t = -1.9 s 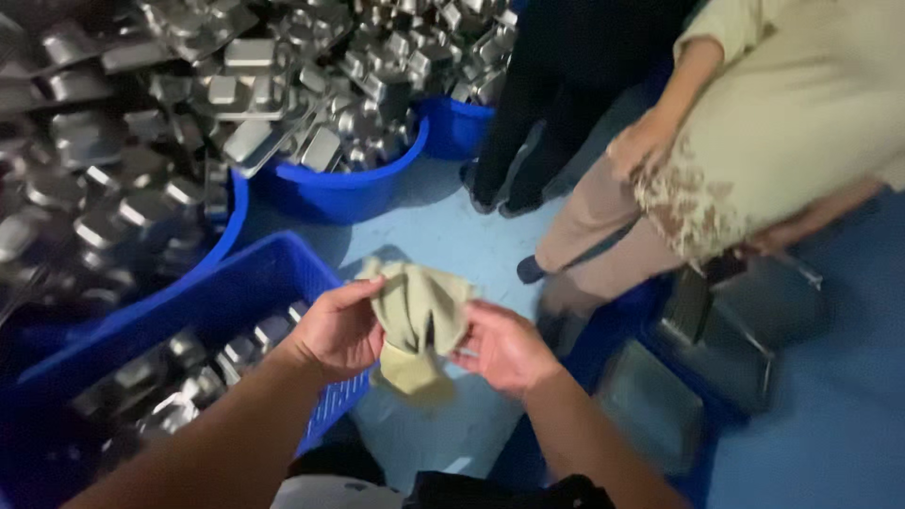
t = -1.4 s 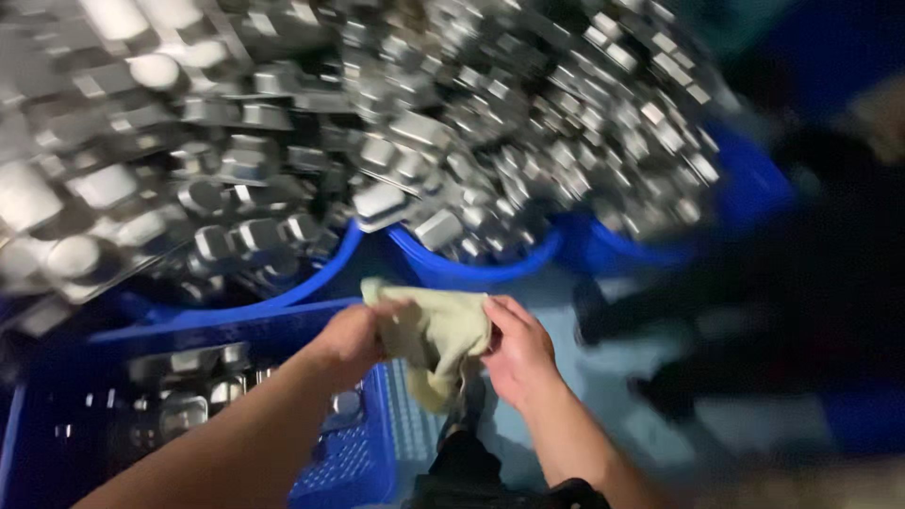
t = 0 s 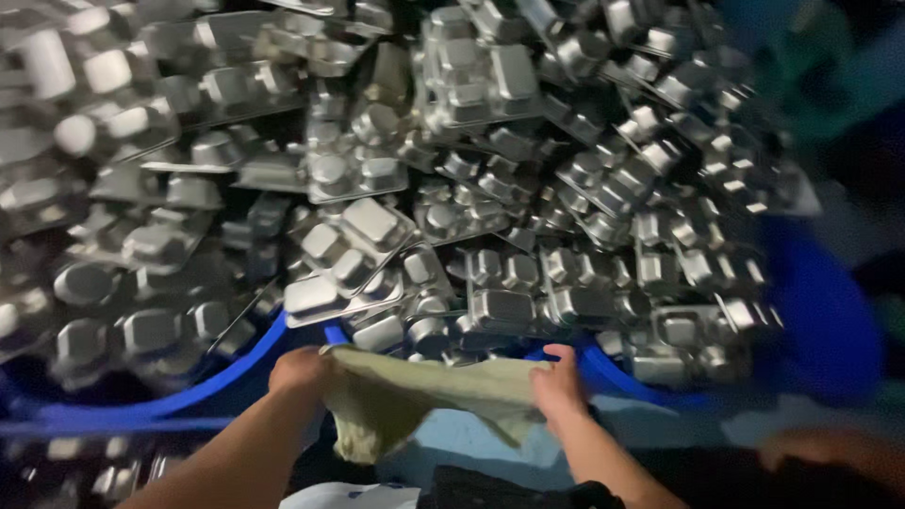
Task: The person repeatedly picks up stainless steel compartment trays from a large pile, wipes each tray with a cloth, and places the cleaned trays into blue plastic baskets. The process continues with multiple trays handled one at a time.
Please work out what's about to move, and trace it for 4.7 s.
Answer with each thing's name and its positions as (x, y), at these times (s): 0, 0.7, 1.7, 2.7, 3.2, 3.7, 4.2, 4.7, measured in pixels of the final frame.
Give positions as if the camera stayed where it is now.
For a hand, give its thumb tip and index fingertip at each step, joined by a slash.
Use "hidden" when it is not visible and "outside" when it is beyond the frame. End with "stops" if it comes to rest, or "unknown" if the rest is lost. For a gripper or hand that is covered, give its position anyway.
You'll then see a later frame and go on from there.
pale green cloth: (424, 393) (395, 373) (411, 261) (275, 210) (264, 215) (326, 201) (369, 218) (375, 196)
stainless steel compartment tray: (88, 82) (88, 82) (88, 82) (88, 82) (98, 70) (307, 89) (324, 118) (355, 146)
left hand: (331, 359)/(328, 354) (330, 374)/(314, 372) (397, 254)/(386, 240) (119, 109)/(81, 135) (152, 120)/(113, 136) (297, 172)/(252, 150) (218, 134)/(259, 135) (333, 139)/(340, 159)
right hand: (533, 371)/(545, 346) (480, 339)/(491, 343) (426, 238)/(403, 249) (295, 180)/(280, 194) (282, 186)/(267, 201) (320, 185)/(312, 188) (365, 190)/(354, 184) (391, 156)/(362, 168)

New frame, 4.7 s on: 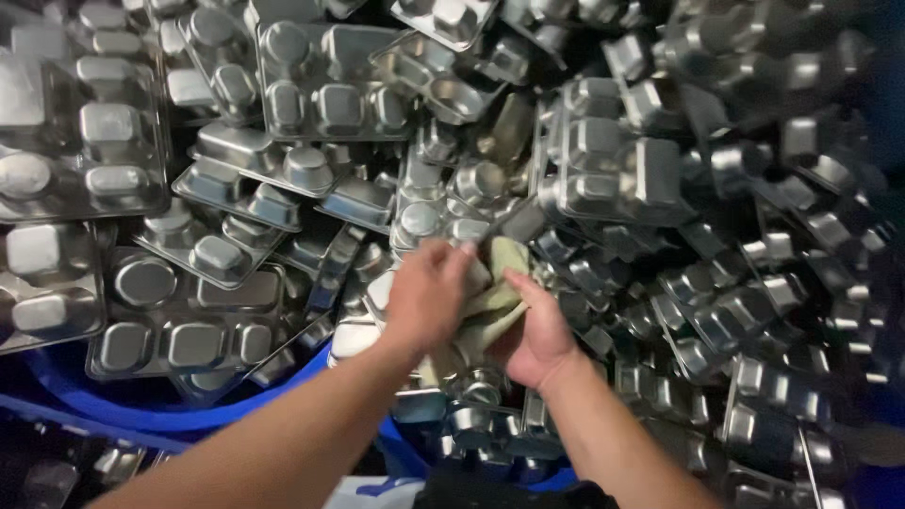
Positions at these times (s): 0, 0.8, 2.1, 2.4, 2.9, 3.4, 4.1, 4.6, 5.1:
pale green cloth: (484, 311) outside outside outside outside outside hidden hidden hidden
stainless steel compartment tray: (481, 252) (446, 349) outside outside outside outside outside outside outside
left hand: (464, 245)/(460, 261) (358, 393)/(366, 358) outside outside unknown
right hand: (517, 274)/(478, 273) (492, 457)/(515, 438) outside outside outside outside unknown

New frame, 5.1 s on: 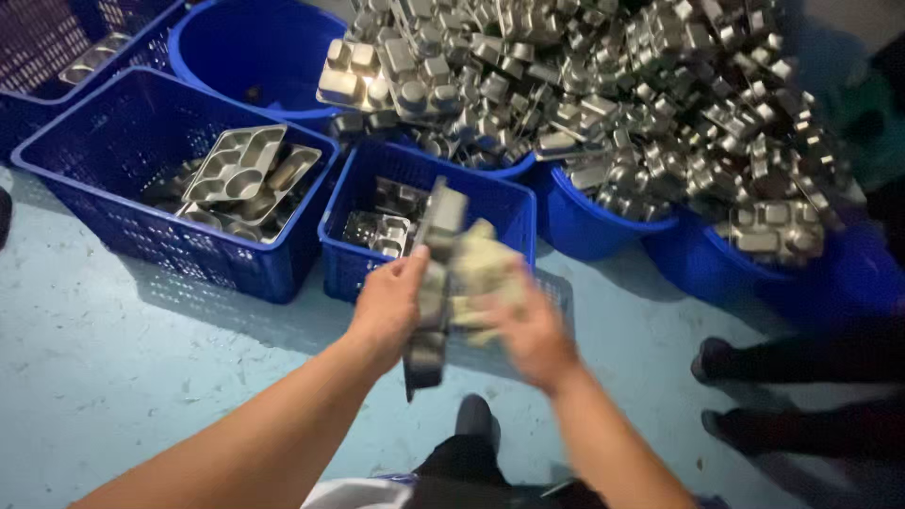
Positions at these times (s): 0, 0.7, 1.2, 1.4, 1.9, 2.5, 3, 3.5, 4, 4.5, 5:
pale green cloth: (481, 280) (465, 417) (485, 355) (394, 311) (412, 213) (363, 138) (404, 142) (367, 89) (331, 78) (260, 113) (258, 213)
stainless steel compartment tray: (433, 287) (442, 305) (450, 317) (390, 295) (304, 249) (342, 181) (391, 183) (367, 234) (306, 128) (238, 153) (234, 190)
left hand: (419, 254)/(440, 267) (360, 260)/(393, 271) (391, 276)/(415, 306) (327, 245)/(353, 273) (163, 163)/(183, 195) (186, 129)/(207, 148) (306, 103)/(320, 125) (339, 102)/(346, 129) outside/(210, 2) (105, 5)/(121, 22) (96, 43)/(116, 56)
right hand: (492, 300)/(497, 259) (438, 435)/(467, 410) (500, 321)/(485, 317) (428, 282)/(405, 278) (456, 193)/(427, 188) (372, 108)/(372, 112) (418, 124)/(401, 118) (364, 115)/(364, 91) (326, 82)/(340, 87) (247, 106)/(273, 119) (264, 198)/(275, 217)

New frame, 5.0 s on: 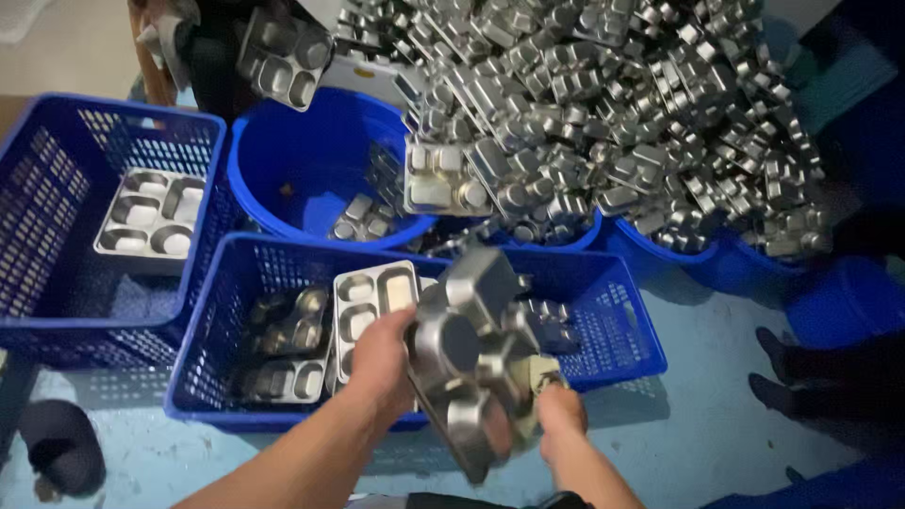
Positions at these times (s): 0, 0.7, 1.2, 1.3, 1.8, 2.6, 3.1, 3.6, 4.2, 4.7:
pale green cloth: (537, 385) (582, 425) outside outside outside (441, 392) (530, 378) (755, 443) (835, 359) (817, 257)
stainless steel compartment tray: (471, 361) (513, 382) (477, 368) (482, 372) (427, 414) (394, 311) (394, 311) (394, 311) hidden hidden
left hand: (412, 307)/(435, 311) (489, 383)/(506, 395) (592, 495)/(569, 474) outside/(566, 508) (376, 466)/(386, 466) (411, 384)/(392, 344) (541, 358)/(532, 363) (734, 395)/(732, 399) (814, 320)/(801, 330) (810, 229)/(815, 250)
right hand: (551, 373)/(546, 380) (587, 419)/(569, 420) (587, 451)/(536, 468) (559, 461)/(527, 470) (501, 445)/(499, 459) (467, 374)/(456, 378) (576, 376)/(565, 373) (780, 432)/(772, 419) (901, 366)/(888, 358) (844, 258)/(839, 260)

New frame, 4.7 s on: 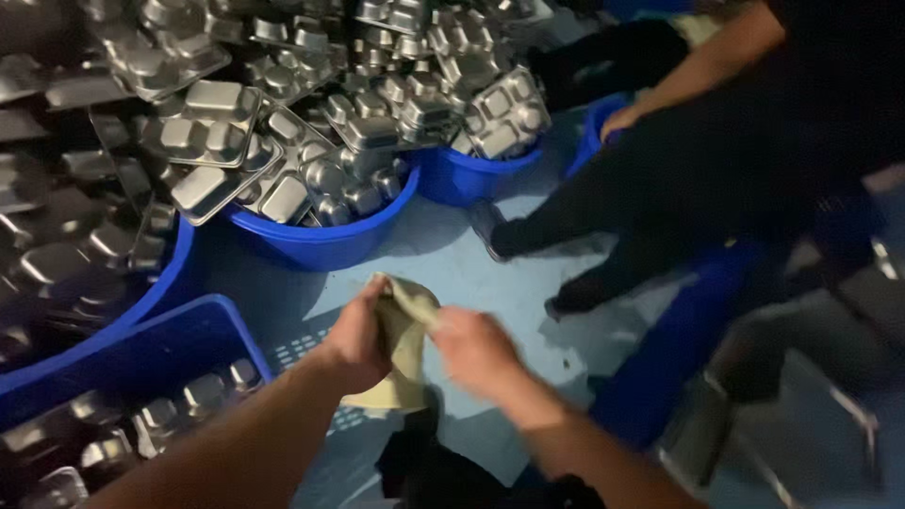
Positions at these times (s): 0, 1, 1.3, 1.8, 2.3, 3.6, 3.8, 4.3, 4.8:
pale green cloth: (400, 344) (294, 138) (238, 159) (186, 179) (172, 182) (262, 197) (280, 211) (334, 274) (279, 418)
stainless steel compartment tray: hidden outside outside outside outside (117, 68) (101, 91) (142, 240) (345, 488)
left hand: (383, 290)/(417, 313) (230, 151)/(233, 162) (150, 172)/(113, 181) (51, 130)/(31, 141) outside (122, 189)/(108, 218) (123, 183)/(128, 190) (165, 260)/(163, 248) (246, 393)/(297, 371)
right hand: (434, 338)/(438, 334) (311, 110)/(291, 122) (251, 130)/(239, 152) (196, 159)/(188, 177) (183, 164)/(175, 181) (243, 149)/(237, 167) (245, 176)/(248, 184) (303, 245)/(303, 254) outside/(295, 435)

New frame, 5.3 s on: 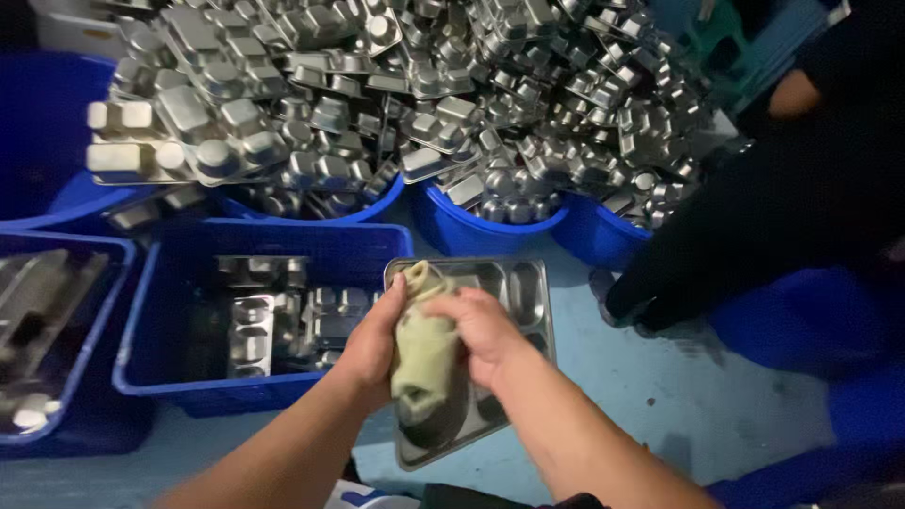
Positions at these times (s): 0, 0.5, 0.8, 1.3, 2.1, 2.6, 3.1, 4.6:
pale green cloth: (424, 344) (226, 424) (186, 376) outside outside outside outside outside
stainless steel compartment tray: (470, 353) (257, 400) (113, 458) (112, 455) outside outside outside outside
left hand: (402, 280)/(440, 289) (97, 352)/(164, 336) outside outside outside outside outside (107, 490)/(125, 489)
right hand: (428, 303)/(415, 300) (170, 423)/(229, 364) (136, 396)/(181, 348) outside outside outside outside outside

